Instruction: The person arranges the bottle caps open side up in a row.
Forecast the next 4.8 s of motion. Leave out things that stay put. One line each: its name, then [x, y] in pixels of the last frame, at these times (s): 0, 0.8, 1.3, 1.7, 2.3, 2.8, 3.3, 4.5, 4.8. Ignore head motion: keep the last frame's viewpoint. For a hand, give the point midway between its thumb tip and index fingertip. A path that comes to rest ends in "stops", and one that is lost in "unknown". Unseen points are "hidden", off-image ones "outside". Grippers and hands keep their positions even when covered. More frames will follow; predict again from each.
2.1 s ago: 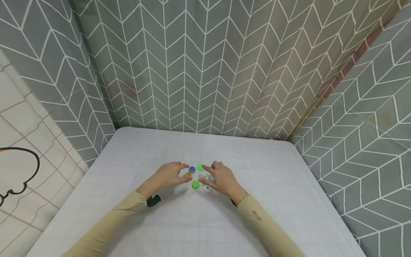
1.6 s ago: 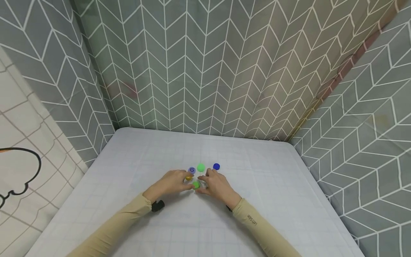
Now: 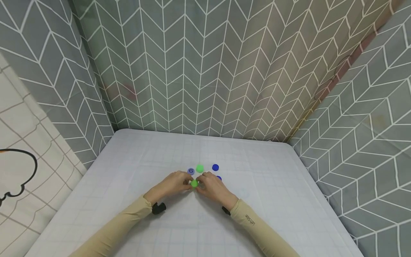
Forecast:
green bottle cap: [194, 183] [192, 182] [192, 181] [192, 180] [192, 180] [191, 180] [190, 185] [186, 204] [185, 205]
left hand: [191, 188] [190, 186] [189, 186] [189, 184] [189, 183] [190, 182] [188, 189] [182, 208] [182, 208]
right hand: [195, 187] [191, 184] [191, 184] [191, 183] [191, 184] [191, 183] [191, 188] [187, 208] [187, 208]

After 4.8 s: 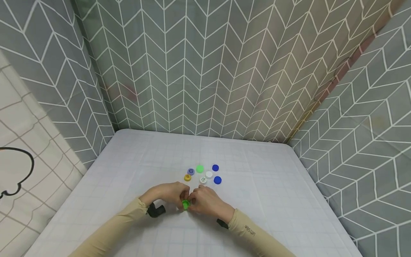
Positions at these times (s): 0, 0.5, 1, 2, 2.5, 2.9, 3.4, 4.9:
left hand: [182, 208] [185, 204] [186, 197] [181, 185] [182, 182] [182, 184] [183, 183] [186, 184]
right hand: [187, 208] [186, 206] [189, 198] [192, 185] stops

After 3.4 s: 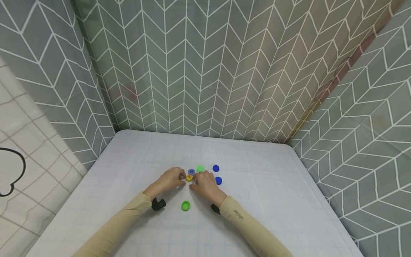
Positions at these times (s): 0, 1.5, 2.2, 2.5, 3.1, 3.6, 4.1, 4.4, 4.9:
gold bottle cap: [189, 178] [190, 181] [192, 179] [194, 179] [198, 177] [200, 176] stops
left hand: [183, 183] [187, 185] [189, 182] [192, 182] [196, 180] [197, 178] stops
right hand: [190, 185] [191, 185] [193, 182] [194, 181] [198, 179] stops

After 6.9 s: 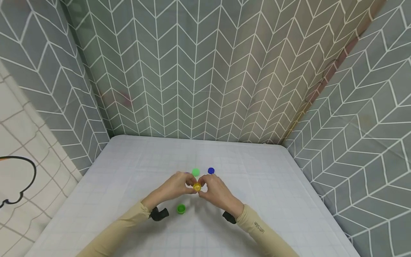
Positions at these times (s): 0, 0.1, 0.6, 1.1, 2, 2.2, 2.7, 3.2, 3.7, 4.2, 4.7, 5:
gold bottle cap: [197, 187] [197, 189] [195, 198] [195, 206] [195, 211] stops
left hand: [195, 191] [194, 194] [193, 202] [194, 211] [192, 216] [193, 216] [194, 209] [198, 198] [197, 195] [198, 198] stops
right hand: [197, 191] [196, 193] [196, 202] [195, 210] [195, 214] [194, 215] [195, 208] [200, 198] [205, 193] [206, 195] [205, 198] [204, 197]

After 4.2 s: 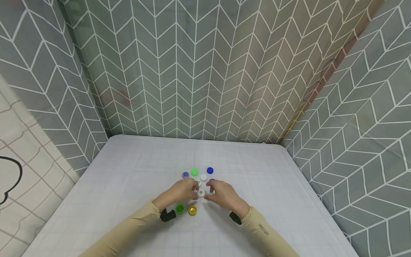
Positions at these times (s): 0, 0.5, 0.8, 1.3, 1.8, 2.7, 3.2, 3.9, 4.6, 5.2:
white bottle cap: [201, 193] [201, 193] [201, 193] [201, 192] [202, 189] [201, 185] stops
left hand: [196, 197] [197, 197] [197, 197] [197, 196] [199, 194] [199, 189] [199, 188] [201, 184] stops
right hand: [204, 194] [203, 197] [202, 196] [202, 196] [202, 193] [201, 187] [201, 187] [203, 183] stops

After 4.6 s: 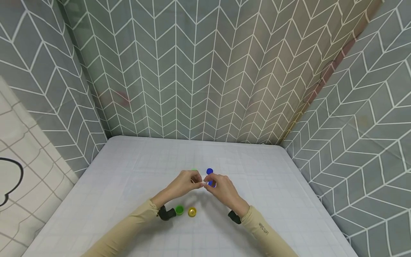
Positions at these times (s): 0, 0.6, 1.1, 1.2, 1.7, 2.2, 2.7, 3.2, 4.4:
white bottle cap: [204, 183] [203, 183] [203, 186] [203, 186] [204, 198] [205, 208] [204, 212] stops
left hand: [201, 186] [201, 185] [201, 189] [201, 190] [201, 202] [202, 214] [203, 217] [204, 216] [194, 187]
right hand: [202, 185] [203, 184] [203, 189] [203, 190] [205, 201] [206, 213] [208, 216] [206, 218] [206, 185]

